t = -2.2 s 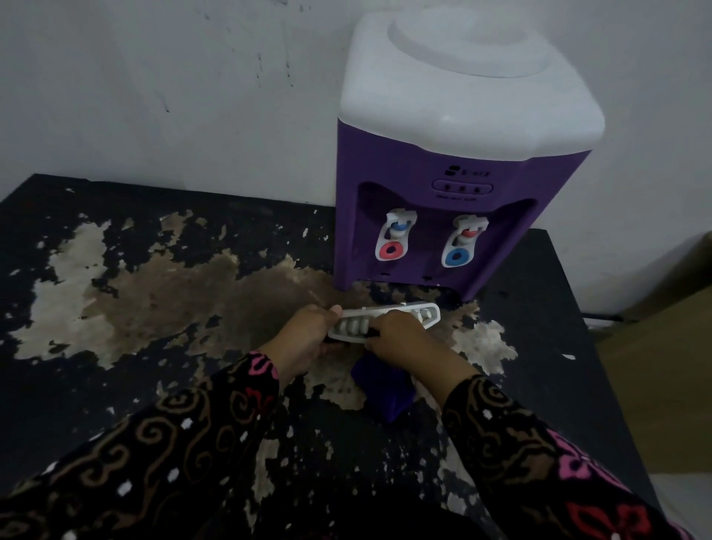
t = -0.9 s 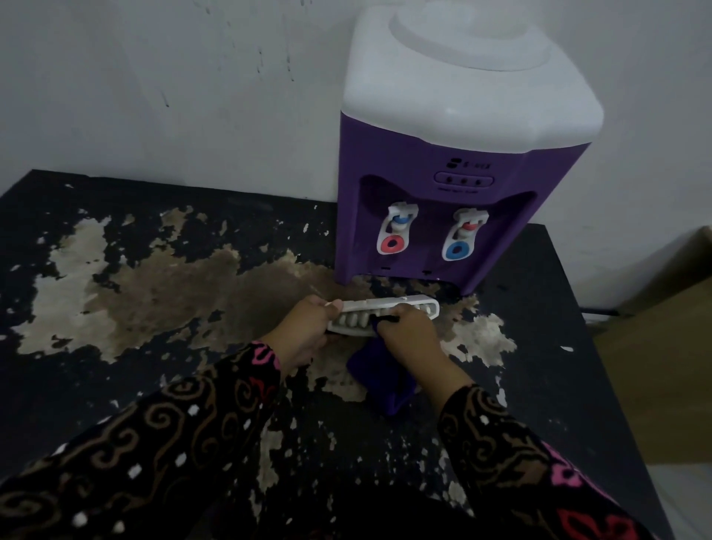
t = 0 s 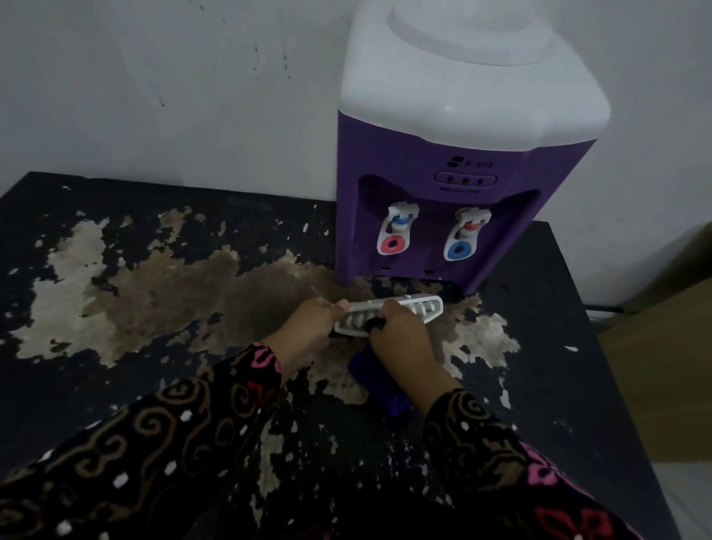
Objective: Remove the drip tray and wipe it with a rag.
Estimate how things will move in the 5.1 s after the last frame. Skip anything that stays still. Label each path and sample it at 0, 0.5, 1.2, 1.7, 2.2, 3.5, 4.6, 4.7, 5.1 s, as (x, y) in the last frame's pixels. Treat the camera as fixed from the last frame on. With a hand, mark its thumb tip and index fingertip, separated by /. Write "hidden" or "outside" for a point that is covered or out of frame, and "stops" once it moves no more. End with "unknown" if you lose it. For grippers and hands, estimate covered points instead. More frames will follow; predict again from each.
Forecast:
white plastic drip tray: (385, 313) (391, 309) (384, 314) (388, 317) (402, 316) (390, 307) stops
purple rag: (379, 379) (379, 379) (392, 365) (399, 357) (392, 377) (402, 376) (421, 358) stops
left hand: (345, 299)/(347, 308) (350, 300)/(354, 309) (346, 314)/(344, 306) (355, 321)/(349, 317) (365, 323)/(357, 318) (338, 285)/(346, 300) (348, 282)/(351, 284) (347, 283)/(350, 283) (352, 284)/(357, 285)
right hand: (380, 319)/(381, 314) (383, 323)/(383, 322) (404, 308)/(408, 313) (427, 308)/(420, 300) (381, 313)/(374, 305) (394, 312)/(388, 302) (426, 298)/(420, 297) (427, 299)/(425, 294) (426, 297)/(426, 293)

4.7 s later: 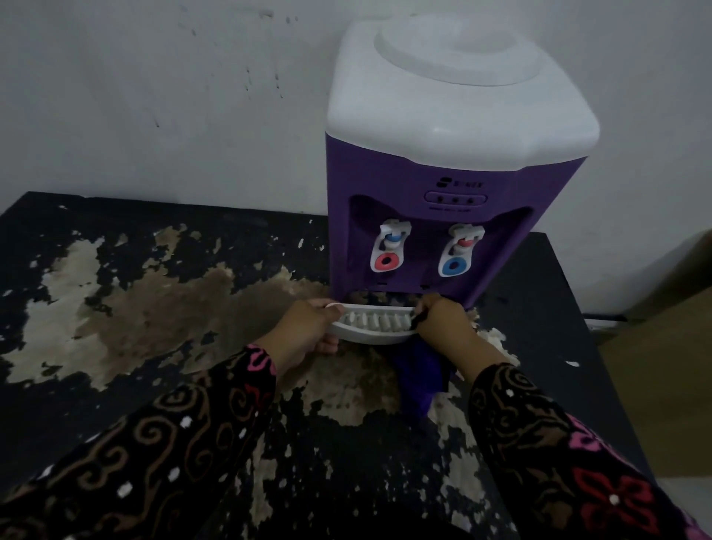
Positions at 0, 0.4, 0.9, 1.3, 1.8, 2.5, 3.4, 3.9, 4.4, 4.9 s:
purple rag: (418, 375) (420, 376) (423, 367) (420, 374) (417, 379) (407, 386) (405, 394) (402, 401) (413, 385) (412, 381)
left hand: (340, 301)/(344, 301) (345, 302)/(350, 303) (342, 301)/(349, 301) (344, 303)/(351, 302) (342, 301)/(350, 301) (341, 301)/(351, 302) (340, 307)/(350, 308) (333, 313)/(345, 313) (331, 309)/(322, 310) (336, 307)/(331, 309)
right hand: (423, 315)/(421, 310) (422, 314)/(422, 309) (450, 306)/(455, 303) (428, 315)/(427, 321) (422, 316)/(424, 328) (371, 325)/(370, 317) (370, 328)/(370, 322) (364, 337)/(365, 332) (410, 334)/(412, 337) (411, 321)/(425, 327)

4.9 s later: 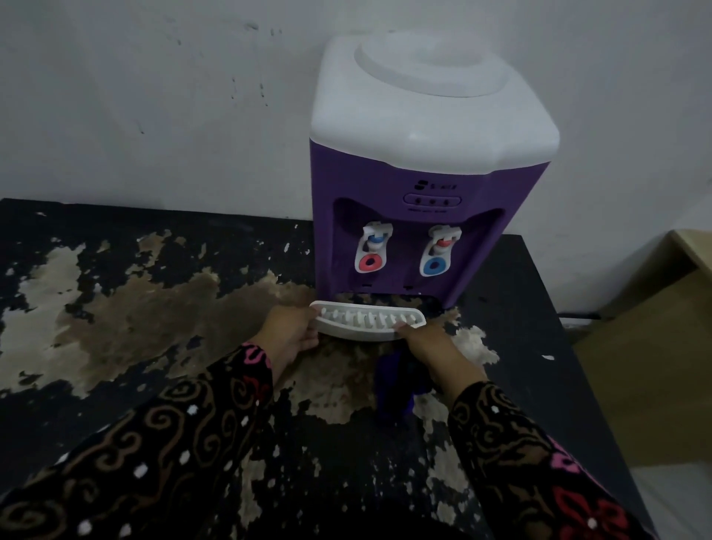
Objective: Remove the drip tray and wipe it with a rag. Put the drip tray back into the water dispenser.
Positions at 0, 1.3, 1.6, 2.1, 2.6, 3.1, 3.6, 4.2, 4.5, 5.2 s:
white plastic drip tray: (367, 320) (388, 302) (386, 302) (388, 302) (394, 307) stops
purple rag: (397, 379) (397, 380) (397, 380) (397, 380) (398, 382) (400, 328) (395, 325) (338, 326) (288, 304) (224, 256)
left hand: (322, 308)/(317, 311) (342, 294)/(334, 296) (343, 292)/(333, 297) (357, 301)/(349, 303) (399, 374)/(400, 361) (388, 268)/(401, 270) (322, 233)/(369, 263) (309, 297)/(301, 272) (224, 284)/(224, 249) (171, 253)/(188, 250)
right hand: (395, 320)/(409, 325) (428, 304)/(434, 306) (428, 304)/(437, 306) (420, 314)/(418, 318) (401, 349)/(396, 342) (419, 287)/(395, 290) (412, 299)/(391, 274) (364, 297)/(362, 283) (303, 284)/(320, 257) (244, 263)/(232, 260)

